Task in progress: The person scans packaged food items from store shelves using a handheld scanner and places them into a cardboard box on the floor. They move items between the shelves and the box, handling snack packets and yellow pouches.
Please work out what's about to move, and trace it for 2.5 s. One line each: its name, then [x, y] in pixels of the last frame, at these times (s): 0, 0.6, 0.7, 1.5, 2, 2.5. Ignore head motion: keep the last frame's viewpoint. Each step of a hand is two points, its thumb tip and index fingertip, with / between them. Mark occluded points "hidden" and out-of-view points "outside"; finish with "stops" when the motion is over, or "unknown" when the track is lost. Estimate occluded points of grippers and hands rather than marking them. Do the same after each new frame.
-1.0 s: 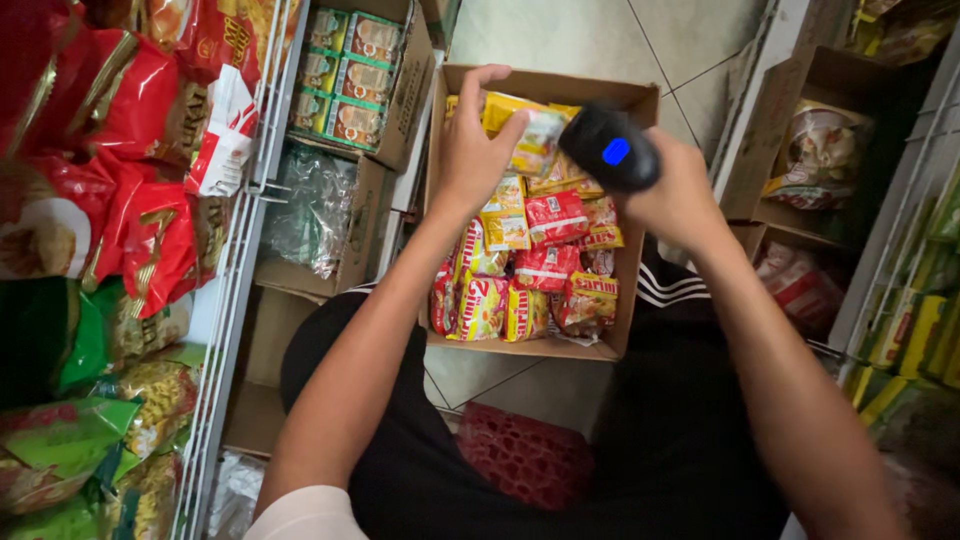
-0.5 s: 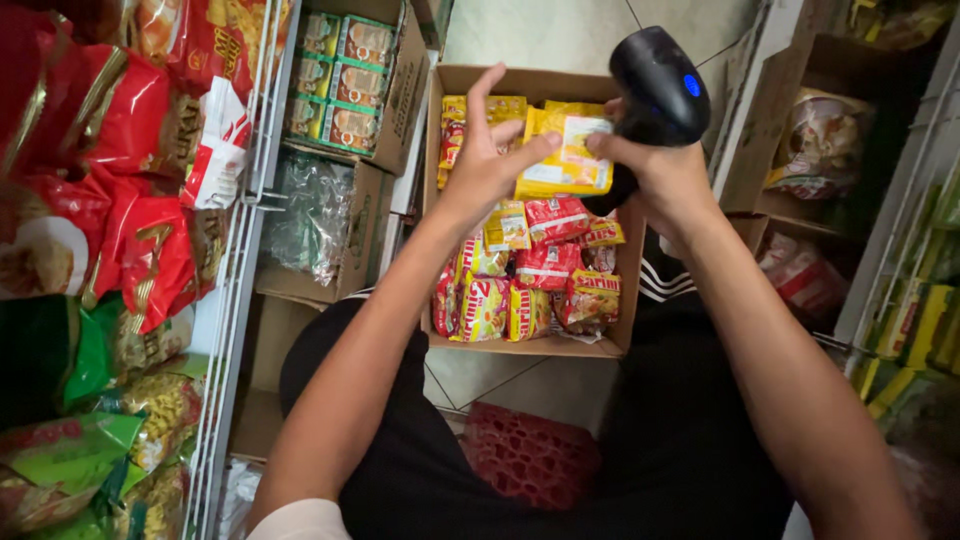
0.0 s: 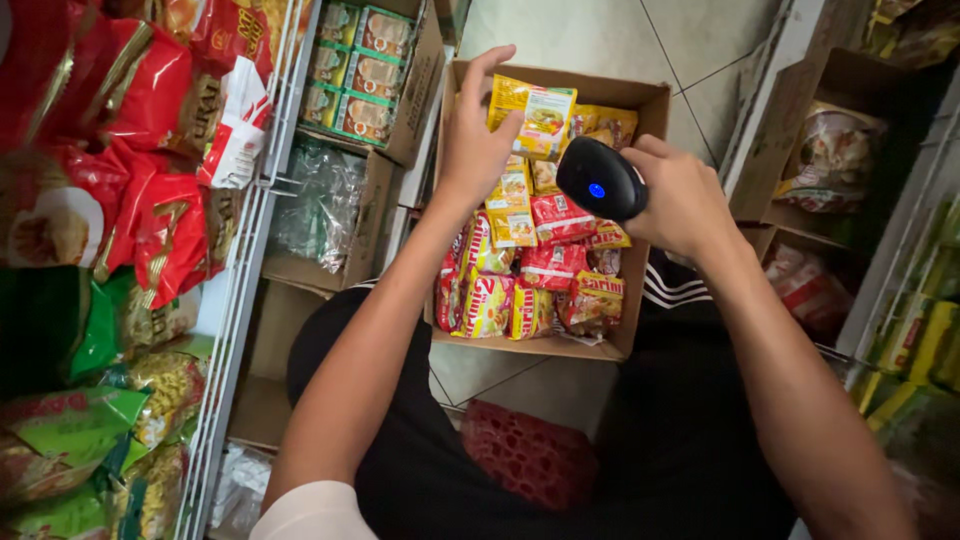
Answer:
black handheld barcode scanner: [600, 179] [658, 120] [668, 112] [626, 142] [602, 184] [614, 162]
folded strip of yellow sachets: [531, 117] [561, 132] [578, 135] [546, 145] [533, 114] [541, 108]
left hand: [521, 117]/[508, 51] [545, 122]/[534, 69] [557, 135]/[546, 74] [537, 141]/[525, 90] [525, 123]/[508, 74] [527, 122]/[515, 61]
right hand: [624, 212]/[619, 167] [612, 148]/[617, 134] [632, 125]/[625, 124] [607, 182]/[618, 142] [631, 215]/[619, 173] [627, 196]/[624, 149]

